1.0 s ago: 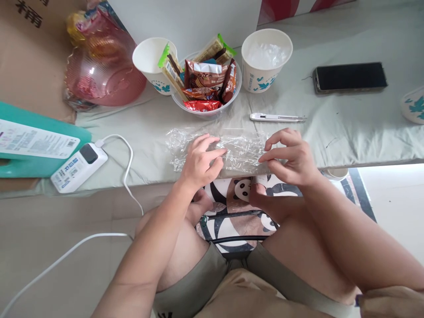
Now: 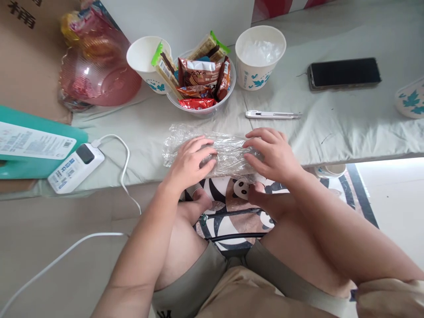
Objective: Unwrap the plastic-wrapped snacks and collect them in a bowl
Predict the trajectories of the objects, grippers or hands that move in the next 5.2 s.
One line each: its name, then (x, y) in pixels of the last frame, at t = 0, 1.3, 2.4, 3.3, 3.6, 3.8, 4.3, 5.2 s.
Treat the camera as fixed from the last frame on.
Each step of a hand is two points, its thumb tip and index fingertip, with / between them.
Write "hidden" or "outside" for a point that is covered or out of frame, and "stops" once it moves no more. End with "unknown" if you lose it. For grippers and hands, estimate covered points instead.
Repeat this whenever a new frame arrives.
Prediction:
clear plastic wrap sheet: (224, 153) (232, 148) (224, 148) (220, 152) (220, 152) (220, 152) stops
left hand: (212, 159)/(217, 156) (195, 146)/(195, 141) (204, 148)/(205, 153) (199, 142)/(190, 141) (199, 142)/(190, 138) (203, 147)/(194, 139) (207, 154)/(199, 140) (202, 162)/(198, 145)
right hand: (245, 155)/(242, 152) (253, 145)/(253, 134) (248, 152)/(238, 134) (246, 155)/(234, 142) stops

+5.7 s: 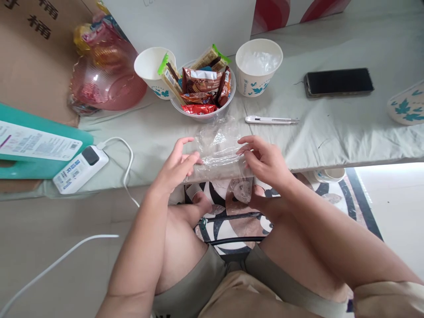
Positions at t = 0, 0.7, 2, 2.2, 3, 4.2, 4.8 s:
clear plastic wrap sheet: (222, 157) (232, 165) (242, 168) (245, 161) (247, 164) (250, 167) (239, 162)
left hand: (202, 157)/(197, 142) (211, 173)/(203, 150) (219, 191)/(214, 163) (212, 183)/(208, 161) (218, 186)/(210, 183) (221, 159)/(219, 143) (194, 144)/(216, 145)
right hand: (245, 154)/(236, 144) (254, 160)/(252, 147) (265, 143)/(271, 137) (272, 140)/(276, 134) (273, 139)/(278, 134) (276, 147)/(280, 138) (263, 149)/(268, 144)

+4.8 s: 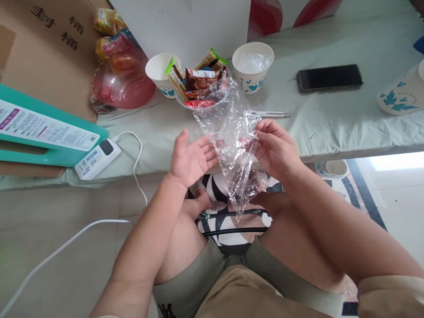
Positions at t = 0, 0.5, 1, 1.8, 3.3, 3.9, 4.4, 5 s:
clear plastic wrap sheet: (232, 146) (229, 157) (224, 152) (223, 149) (238, 142) (224, 125) (223, 143) (226, 142)
left hand: (192, 127)/(213, 132) (205, 142)/(204, 131) (215, 164)/(214, 145) (217, 150)/(211, 146) (217, 151)/(217, 146) (210, 136)/(208, 136) (218, 144)/(218, 144) (220, 144)/(216, 134)
right hand: (253, 134)/(258, 130) (248, 137)/(255, 134) (239, 158)/(234, 146) (236, 152)/(240, 150) unknown

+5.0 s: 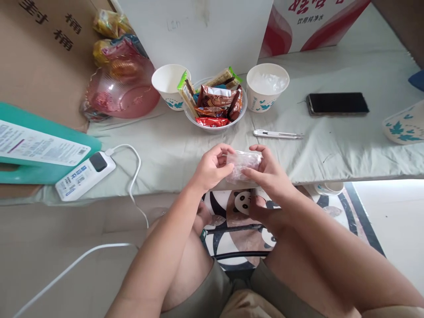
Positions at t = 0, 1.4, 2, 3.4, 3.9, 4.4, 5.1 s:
clear bowl filled with snacks: (215, 106) (215, 106) (222, 100) (358, 48) (389, 41) (383, 23) (383, 23)
paper cup holding crumpled plastic: (266, 87) (266, 87) (284, 78) outside outside outside hidden
left hand: (236, 167)/(231, 155) (201, 137)/(192, 126) (218, 126)/(213, 124) (343, 60)/(339, 56) (350, 63)/(362, 42) (330, 60)/(335, 43) (132, 133)/(125, 135)
right hand: (243, 166)/(249, 156) (278, 112)/(275, 100) (291, 89)/(290, 88) (416, 17)/(396, 42) outside/(418, 42) (423, 3)/(406, 13) (180, 156)/(184, 152)

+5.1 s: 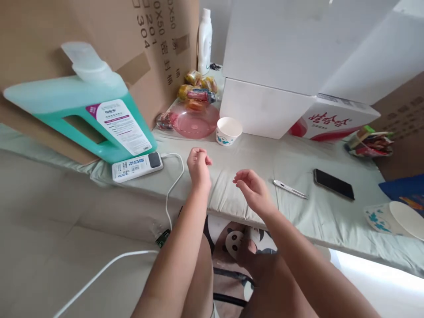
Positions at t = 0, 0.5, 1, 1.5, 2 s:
pink translucent scalloped bowl: (195, 119) (195, 116) (205, 110) (278, 147) (257, 140)
left hand: (205, 153)/(203, 153) (190, 153)/(189, 154) (194, 151)/(194, 154) (220, 151)/(218, 151) (213, 150)/(211, 150)
right hand: (237, 180)/(237, 178) (197, 137)/(194, 139) (226, 153)/(226, 156) (277, 172)/(276, 177) (251, 154)/(245, 147)

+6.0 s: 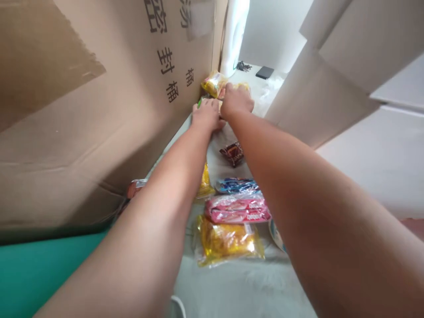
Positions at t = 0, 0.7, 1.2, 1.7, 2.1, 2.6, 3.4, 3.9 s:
plastic-wrapped yellow cake pack: (229, 241) (229, 241) (229, 241) (229, 241) (229, 241) (249, 240) (281, 295) outside
wrapped yellow bun pack: (213, 84) (209, 86) (206, 88) (208, 124) (228, 138) (229, 149) stops
wrapped yellow snack pack: (240, 90) (227, 113) (227, 126) (226, 142) (247, 144) stops
green-edged wrapped snack pack: (207, 106) (202, 117) (212, 183) stops
left hand: (225, 118)/(220, 103) (228, 119)/(221, 113) (210, 91)/(210, 84) (218, 112)/(214, 111) (244, 110)/(246, 108) outside unknown

